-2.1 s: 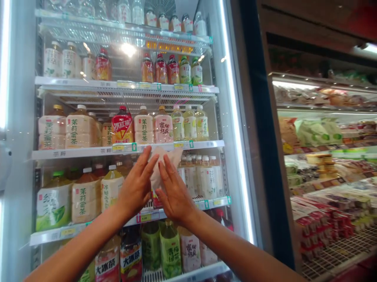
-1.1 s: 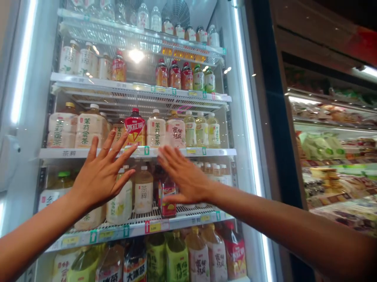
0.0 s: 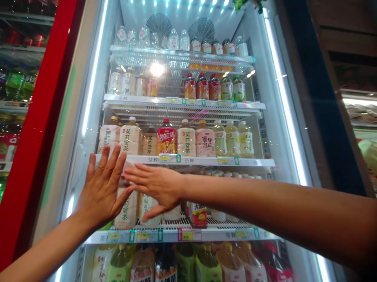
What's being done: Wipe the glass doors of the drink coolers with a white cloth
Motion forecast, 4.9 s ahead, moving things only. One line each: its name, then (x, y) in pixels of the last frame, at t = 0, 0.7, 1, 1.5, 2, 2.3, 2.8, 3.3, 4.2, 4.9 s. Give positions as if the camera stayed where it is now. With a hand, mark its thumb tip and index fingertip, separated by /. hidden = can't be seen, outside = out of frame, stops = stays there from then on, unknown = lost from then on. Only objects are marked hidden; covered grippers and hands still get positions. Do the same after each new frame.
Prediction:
white cloth: (131, 170) (189, 174) (231, 178) (239, 224) (237, 281) (232, 234) (250, 278) (276, 278) outside (196, 265)
left hand: (132, 184)/(126, 155) (182, 224)/(182, 193) (197, 238)/(198, 207) (204, 262)/(205, 237) (203, 266)/(204, 243) (201, 269)/(204, 247) outside/(203, 272) outside/(203, 276) outside/(202, 274) outside/(165, 268)
right hand: (143, 201)/(127, 164) (193, 226)/(183, 181) (211, 228)/(215, 189) (214, 253)/(223, 226) outside/(219, 262) (210, 272)/(218, 244) outside/(235, 256) outside/(258, 261) outside outside/(174, 271)

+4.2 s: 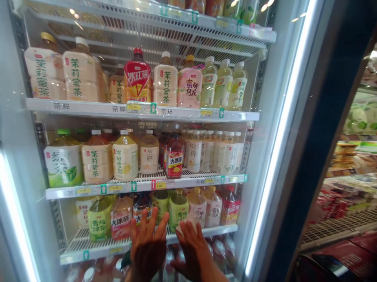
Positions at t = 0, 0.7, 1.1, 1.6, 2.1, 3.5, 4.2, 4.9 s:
white cloth: (190, 226) (164, 207) (143, 204) (144, 230) (166, 240) (209, 219) (224, 213) (171, 203)
left hand: (163, 229)/(167, 214) (134, 229)/(129, 214) (111, 228)/(99, 213) (115, 231)/(105, 217) (147, 240)/(146, 222) (165, 238)/(166, 221) (168, 240)/(172, 221) (131, 231)/(127, 218)
right hand: (170, 248)/(178, 217) (137, 243)/(143, 213) (116, 251)/(125, 213) (132, 268)/(131, 232) (158, 267)/(155, 238) (189, 241)/(197, 215) (200, 222)/(221, 202) (135, 238)/(151, 208)

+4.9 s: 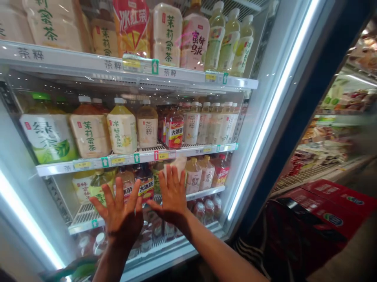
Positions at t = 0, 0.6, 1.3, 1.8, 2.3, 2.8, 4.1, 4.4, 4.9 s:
white cloth: (176, 168) (153, 164) (161, 216) (183, 202) (200, 178) (175, 83) (2, 73) (33, 133) (112, 91)
left hand: (139, 197)/(137, 183) (110, 204)/(103, 187) (120, 212)/(120, 196) (156, 215)/(162, 200) (155, 209)/(160, 194) (123, 176)/(120, 153) outside (22, 160)/outside (96, 144)/(81, 104)
right hand: (145, 202)/(159, 173) (122, 203)/(132, 176) (147, 229)/(147, 213) (168, 213)/(172, 199) (185, 198)/(190, 179) (162, 149)/(156, 106) (67, 152)/outside (79, 178)/(18, 133) (138, 151)/(100, 98)

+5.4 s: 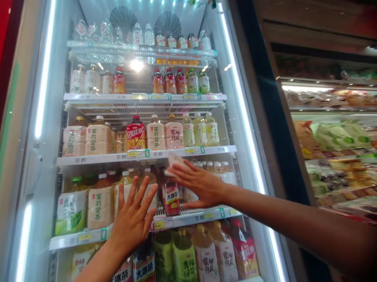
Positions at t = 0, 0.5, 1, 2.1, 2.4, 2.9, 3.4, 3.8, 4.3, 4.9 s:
white cloth: (175, 164) (241, 144) (224, 152) (109, 167) (71, 186) (43, 147) (47, 135) (52, 182) (101, 176) (172, 211)
left hand: (156, 208)/(157, 186) (196, 203)/(201, 182) (190, 203)/(195, 181) (94, 220)/(88, 196) (71, 228)/(63, 203) (46, 237)/(35, 211) unknown
right hand: (183, 214)/(169, 180) (216, 183)/(222, 153) (210, 192)/(215, 160) (120, 212)/(101, 178) (84, 224)/(65, 188) (50, 178)/(36, 161) (48, 164)/(37, 143) (55, 214)/(39, 190) (176, 202)/(166, 183) (198, 218)/(196, 193)

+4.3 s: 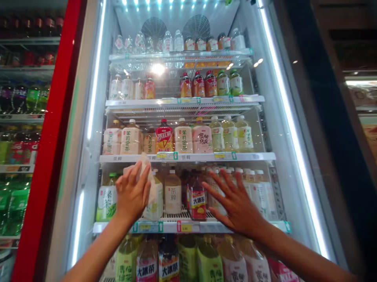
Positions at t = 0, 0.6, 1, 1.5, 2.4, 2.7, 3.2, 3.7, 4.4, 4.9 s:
white cloth: (140, 174) (205, 216) (214, 227) (206, 214) (173, 264) (163, 272) outside (153, 263) (187, 250) (191, 253)
left hand: (150, 186)/(150, 168) (209, 238)/(216, 210) (217, 247)/(226, 221) (212, 244)/(224, 221) outside/(187, 264) outside/(172, 260) outside/(151, 267) outside/(168, 262) (197, 278)/(202, 251) (200, 280)/(205, 252)
right hand: (210, 207)/(202, 187) (232, 228)/(233, 201) (234, 229)/(238, 199) (235, 230)/(236, 203) (218, 269)/(228, 245) stops

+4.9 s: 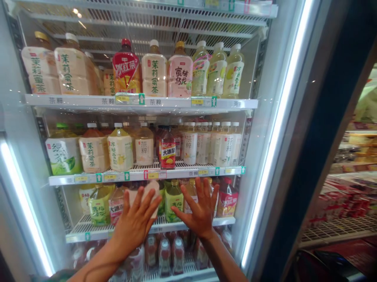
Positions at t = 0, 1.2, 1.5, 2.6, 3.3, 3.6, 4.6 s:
white cloth: (149, 195) (146, 199) (143, 217) (123, 217) (139, 182) (147, 217) (141, 211)
left hand: (156, 212)/(161, 193) (147, 217)/(154, 201) (143, 229)/(151, 214) (131, 230)/(135, 212) (150, 204)/(152, 184) (151, 230)/(159, 214) (145, 227)/(151, 210)

